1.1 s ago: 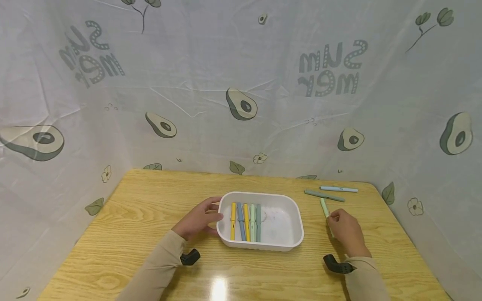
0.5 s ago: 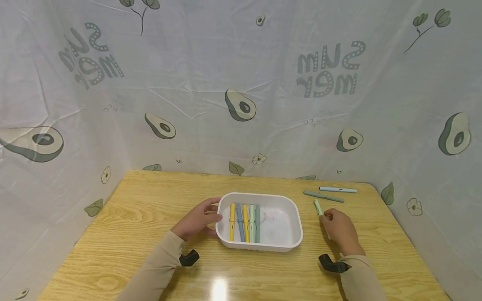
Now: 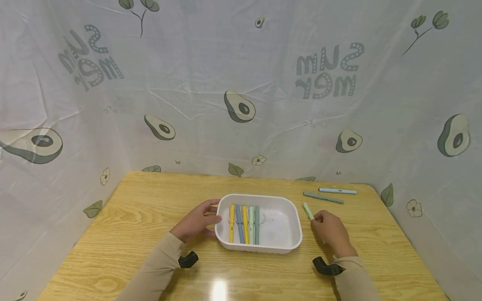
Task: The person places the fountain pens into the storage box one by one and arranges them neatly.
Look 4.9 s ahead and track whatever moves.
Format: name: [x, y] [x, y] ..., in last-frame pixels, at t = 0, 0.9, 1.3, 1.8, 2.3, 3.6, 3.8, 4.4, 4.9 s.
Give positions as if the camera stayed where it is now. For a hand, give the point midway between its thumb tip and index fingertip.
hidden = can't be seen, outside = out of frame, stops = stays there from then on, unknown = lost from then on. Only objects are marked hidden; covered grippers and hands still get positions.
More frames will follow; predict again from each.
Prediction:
light green fountain pen: [313, 220] [308, 209] [308, 205] [305, 206] [305, 206] [314, 202] stops
right hand: [318, 220] [313, 206] [312, 201] [310, 194] [310, 195] [322, 188] stops

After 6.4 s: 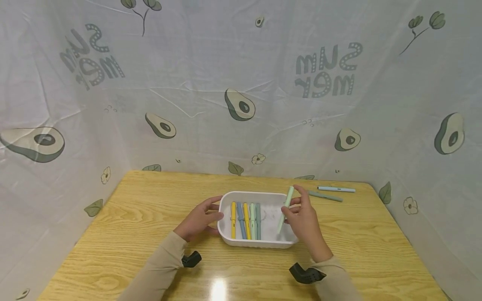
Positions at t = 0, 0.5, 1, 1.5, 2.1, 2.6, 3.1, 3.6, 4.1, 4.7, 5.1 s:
light green fountain pen: [285, 209] [272, 216] [265, 221] stops
right hand: [292, 197] [276, 205] [269, 210] [268, 213] [268, 215] [294, 199] [313, 197] [314, 197] [317, 197] [322, 197] [330, 197]

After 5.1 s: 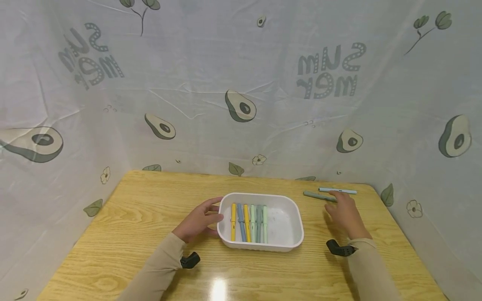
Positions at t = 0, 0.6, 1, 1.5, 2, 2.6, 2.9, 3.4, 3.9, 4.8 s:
dark gray-green fountain pen: [324, 197] [324, 198] [322, 201] [321, 207] [318, 206] [316, 210] [314, 210] [311, 209] [309, 207] [310, 200]
right hand: [332, 199] [336, 201] [336, 204] [329, 205] [322, 205] [321, 211] [319, 204] [316, 199] [316, 195] [318, 187]

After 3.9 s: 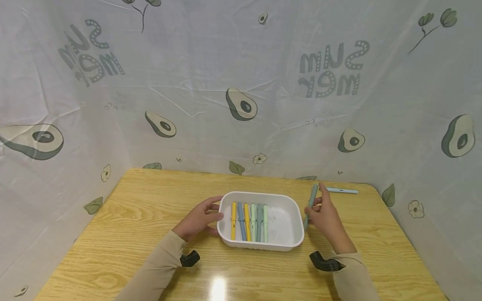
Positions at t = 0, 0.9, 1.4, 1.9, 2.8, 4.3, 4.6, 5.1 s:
dark gray-green fountain pen: [310, 207] [311, 200] [304, 202] [300, 206] [300, 207] [294, 211] [291, 211] [280, 216]
right hand: [317, 194] [319, 186] [312, 188] [307, 192] [306, 193] [300, 196] [295, 197] [283, 200]

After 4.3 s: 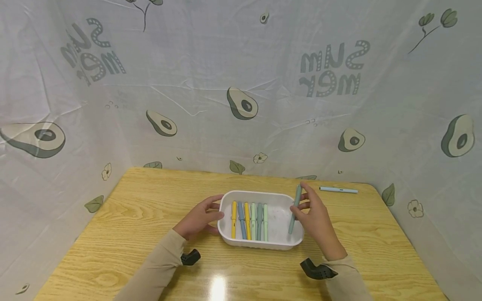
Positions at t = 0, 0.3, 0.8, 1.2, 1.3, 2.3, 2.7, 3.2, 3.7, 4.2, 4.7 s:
dark gray-green fountain pen: [294, 210] [291, 210] [281, 215] [274, 218] [274, 218] [271, 222] stops
right hand: [301, 195] [296, 196] [284, 199] [277, 204] [277, 206] [276, 215] [277, 212] [300, 197] [309, 196] [314, 196] [318, 197]

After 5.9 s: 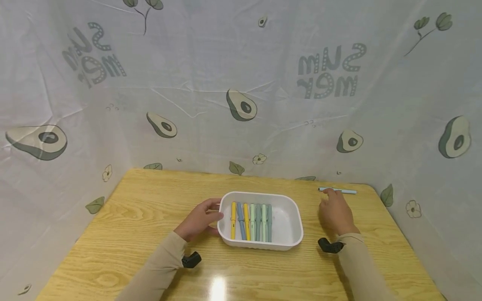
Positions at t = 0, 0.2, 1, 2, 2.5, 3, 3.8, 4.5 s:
light blue fountain pen: [337, 191] [337, 191] [338, 193] [325, 206] [326, 218] [326, 222] [313, 217] [307, 204]
right hand: [328, 197] [328, 193] [325, 198] [319, 212] [325, 218] [326, 216] [318, 211] [314, 190]

